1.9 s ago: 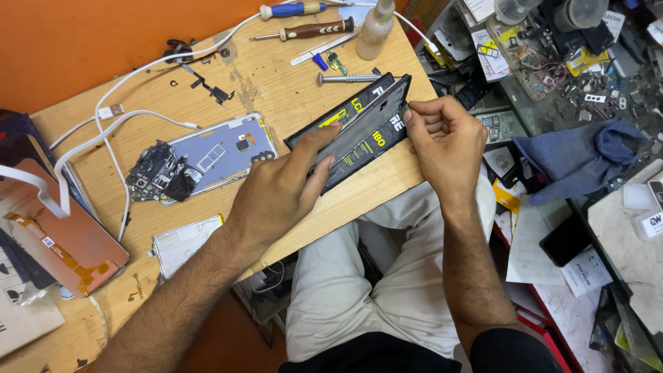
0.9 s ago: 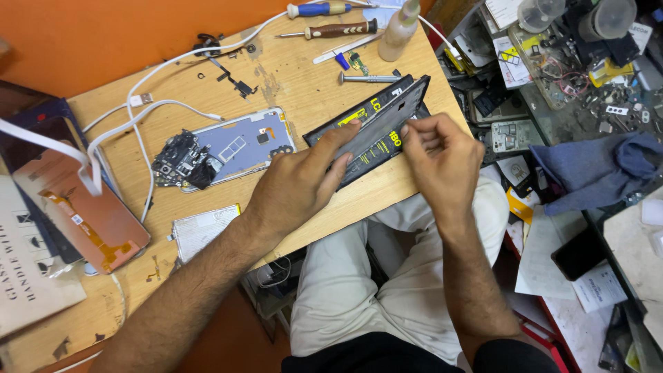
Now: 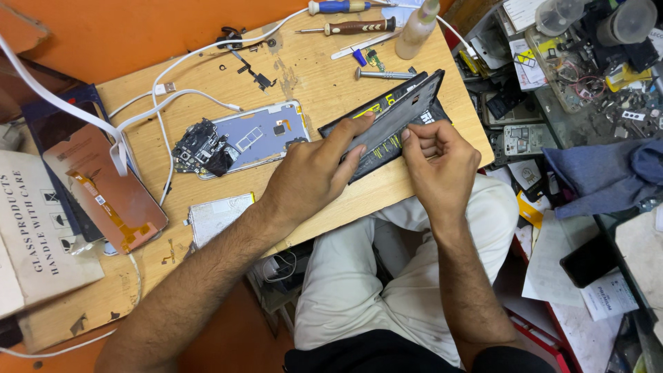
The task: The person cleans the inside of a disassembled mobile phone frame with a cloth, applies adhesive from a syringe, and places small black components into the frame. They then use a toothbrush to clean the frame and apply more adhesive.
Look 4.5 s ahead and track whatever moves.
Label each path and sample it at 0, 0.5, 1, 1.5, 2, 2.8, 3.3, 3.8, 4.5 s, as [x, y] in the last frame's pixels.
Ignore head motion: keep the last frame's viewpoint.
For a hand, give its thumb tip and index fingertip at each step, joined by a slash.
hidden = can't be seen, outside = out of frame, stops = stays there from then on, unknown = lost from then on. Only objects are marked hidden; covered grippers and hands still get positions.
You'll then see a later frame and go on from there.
small dark scraper blade: hidden hidden hidden hidden hidden hidden hidden [420, 121] [435, 105]
right hand: [405, 130]/[410, 130] [405, 132]/[410, 133] [387, 144]/[394, 146] [375, 152]/[382, 151] [368, 155]/[373, 156] [358, 166]/[360, 168] [358, 165]/[359, 163] [422, 128]/[426, 124] [439, 107]/[443, 105]

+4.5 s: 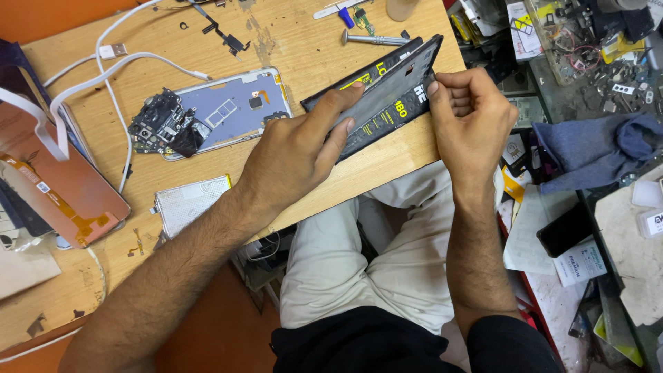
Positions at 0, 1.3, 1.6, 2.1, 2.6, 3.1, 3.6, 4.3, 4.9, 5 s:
small dark scraper blade: [431, 79] hidden hidden hidden hidden hidden hidden hidden hidden [495, 29]
left hand: [350, 126]/[354, 92] [346, 120]/[348, 88] [343, 117]/[341, 88] [342, 118]/[340, 85] [342, 117]/[340, 87] [346, 119]/[342, 90] [346, 120]/[343, 91] [345, 118]/[344, 89] [346, 124]/[344, 92] [348, 130]/[348, 100]
right hand: [435, 82]/[439, 80] [347, 144]/[351, 145] [341, 148]/[342, 148] [344, 142]/[345, 143] [343, 145]/[345, 145] [362, 130]/[364, 130] [349, 143]/[356, 141] [345, 142]/[354, 143] [439, 90]/[442, 88] [502, 42]/[508, 41]

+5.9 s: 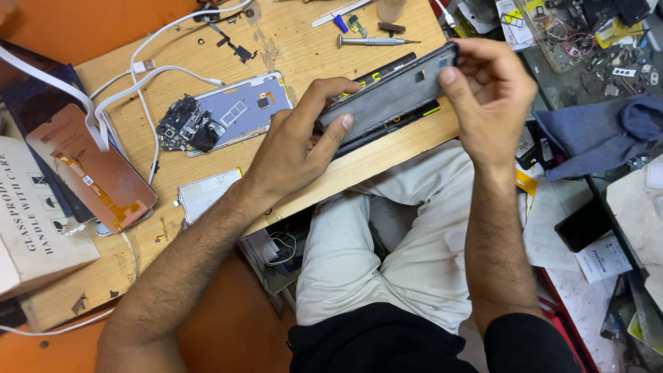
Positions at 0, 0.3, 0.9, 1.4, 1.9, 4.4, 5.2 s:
grey phone frame with black rim: [392, 98] [411, 93] [414, 162] [417, 157] [429, 170] [370, 78] [380, 71]
left hand: [349, 120]/[352, 87] [357, 125]/[359, 101] [288, 56]/[373, 106] [251, 48]/[358, 95] [280, 74]/[370, 113] [314, 79]/[337, 75] [320, 80]/[337, 76]
right hand: [445, 68]/[458, 42] [477, 63]/[492, 36] [366, 141]/[398, 95] [361, 128]/[392, 85] [427, 155]/[459, 110] [619, 222]/[640, 217] [390, 163]/[388, 142]

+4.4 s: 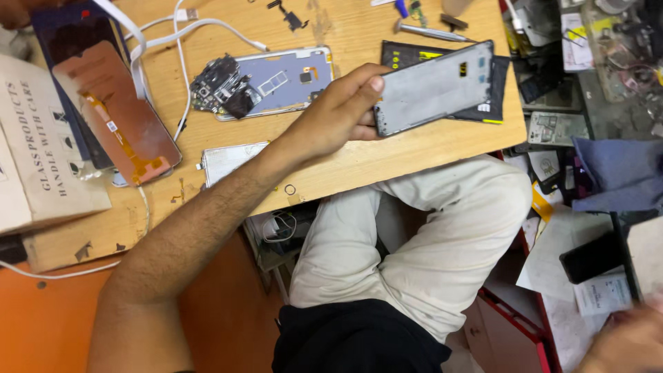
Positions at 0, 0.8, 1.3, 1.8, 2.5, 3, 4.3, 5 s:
grey phone frame with black rim: [433, 89] [448, 85] [442, 78] [434, 78] [425, 35] [441, 86] [443, 77] [428, 87]
pink toothbrush: hidden [438, 158] [419, 159] [424, 145] [467, 136] [420, 158] [395, 158] [468, 133]
black and yellow LCD combo pouch: [443, 83] [443, 83] [443, 83] [443, 83] [422, 99] [430, 71] stops
left hand: [375, 79]/[395, 78] [381, 83]/[397, 80] [384, 81]/[394, 79] [378, 82]/[390, 80] [367, 52]/[372, 43] [397, 98]/[397, 81] [391, 97]/[386, 89] [393, 98]/[390, 88]
right hand: [647, 282]/outside [433, 182]/[438, 160] [421, 182]/[418, 156] [415, 175]/[415, 150] [452, 133]/[457, 122] [429, 171]/[436, 150] [409, 172]/[412, 159] [462, 155]/[459, 142]

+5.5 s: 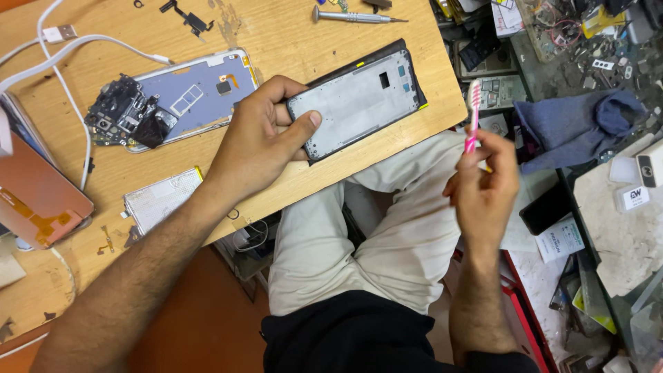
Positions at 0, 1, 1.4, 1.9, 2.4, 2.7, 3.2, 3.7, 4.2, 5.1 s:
pink toothbrush: [473, 130] [422, 131] [373, 167] [437, 137] [433, 131] [421, 140] [421, 146] [412, 130] [321, 120] [372, 87]
left hand: [316, 114]/[311, 99] [314, 113]/[308, 100] [314, 111]/[308, 99] [317, 113]/[314, 96] [315, 112]/[311, 100] [316, 113]/[311, 102] [316, 114]/[311, 101] [317, 121]/[311, 100] [320, 140]/[309, 96] [314, 130]/[294, 85]
right hand: [466, 156]/[472, 142] [410, 168]/[406, 153] [394, 175]/[395, 161] [443, 141]/[446, 131] [436, 138]/[438, 134] [432, 151]/[433, 141] [427, 152]/[430, 143] [417, 147]/[419, 132] [337, 127]/[331, 115] [376, 103]/[375, 90]

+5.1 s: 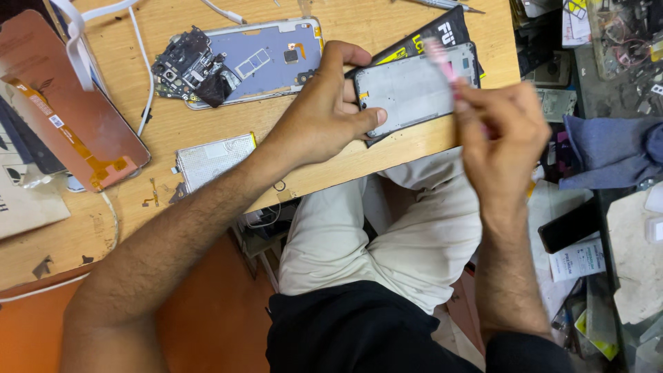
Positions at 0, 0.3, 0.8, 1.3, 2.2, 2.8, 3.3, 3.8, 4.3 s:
grey phone frame with black rim: [416, 89] [423, 90] [421, 90] [425, 88] [422, 94] [414, 93] [451, 75] [435, 64] [438, 66]
pink toothbrush: [454, 80] [446, 90] [506, 110] [504, 143] [434, 164] [482, 181] outside outside outside
left hand: [381, 116]/[369, 66] [385, 115]/[380, 68] [385, 113]/[380, 71] [383, 113]/[378, 70] [387, 107]/[373, 82] [380, 107]/[368, 77] [401, 96]/[392, 61] [395, 93]/[386, 53] [396, 93]/[394, 45]
right hand: [453, 97]/[457, 83] [436, 111]/[438, 101] [492, 130]/[502, 121] [491, 156]/[498, 138] [423, 180]/[422, 162] [471, 204]/[475, 193] outside [531, 113]/[535, 103] outside

